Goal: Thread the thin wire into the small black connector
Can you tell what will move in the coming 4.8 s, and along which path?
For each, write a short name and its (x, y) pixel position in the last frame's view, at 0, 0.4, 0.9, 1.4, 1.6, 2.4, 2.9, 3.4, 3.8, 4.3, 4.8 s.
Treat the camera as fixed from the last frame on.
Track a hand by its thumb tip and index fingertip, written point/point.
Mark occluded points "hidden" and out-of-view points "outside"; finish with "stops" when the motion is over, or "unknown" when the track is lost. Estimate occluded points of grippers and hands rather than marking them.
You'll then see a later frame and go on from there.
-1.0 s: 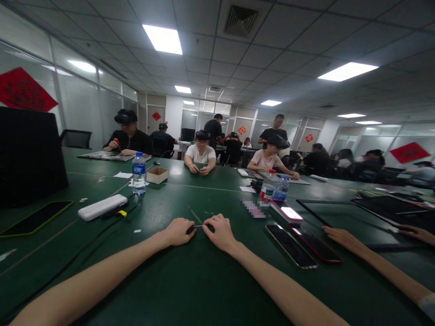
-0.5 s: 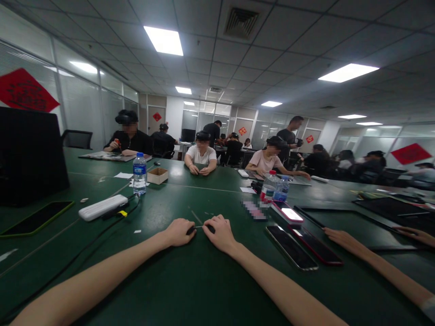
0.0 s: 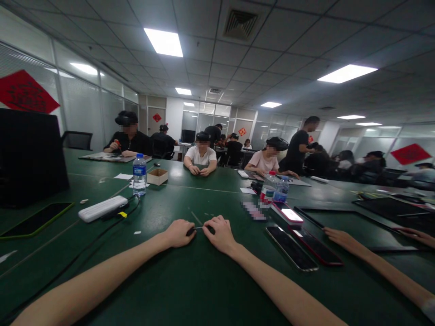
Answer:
thin wire: (199, 228) (199, 228) (199, 228) (199, 229) (199, 229) (199, 229) (200, 228) (199, 228) (199, 227) (196, 237) (196, 232)

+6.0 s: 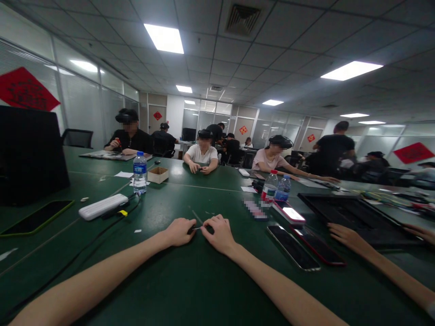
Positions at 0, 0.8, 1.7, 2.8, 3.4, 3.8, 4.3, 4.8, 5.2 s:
thin wire: (198, 228) (197, 229) (197, 231) (196, 232) (198, 232) (197, 230) (198, 229) (200, 229) (208, 221)
right hand: (203, 227)/(205, 228) (202, 229)/(202, 229) (203, 230)/(203, 228) (201, 233)/(201, 231) (201, 231)/(202, 229) (201, 231)/(202, 229) (201, 231)/(203, 228) (205, 228)/(208, 225) (214, 222)/(216, 221)

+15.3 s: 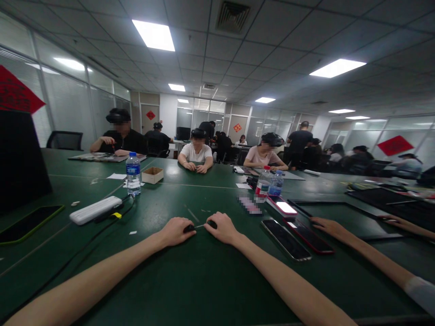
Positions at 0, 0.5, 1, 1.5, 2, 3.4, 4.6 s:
right hand: (205, 225)/(207, 224) (205, 225)/(207, 224) (205, 225)/(207, 224) (198, 234)/(200, 231) (201, 228)/(203, 226) (205, 222)/(206, 221) (203, 224)/(205, 223)

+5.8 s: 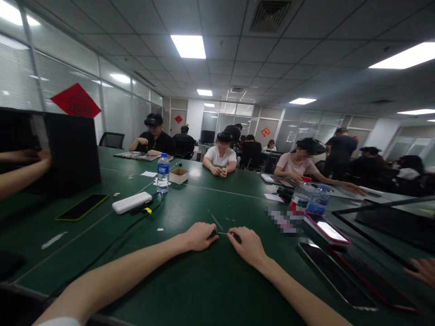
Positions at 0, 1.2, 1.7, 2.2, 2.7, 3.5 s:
thin wire: (222, 234) (222, 233) (222, 235) (223, 230) (224, 232) (219, 242)

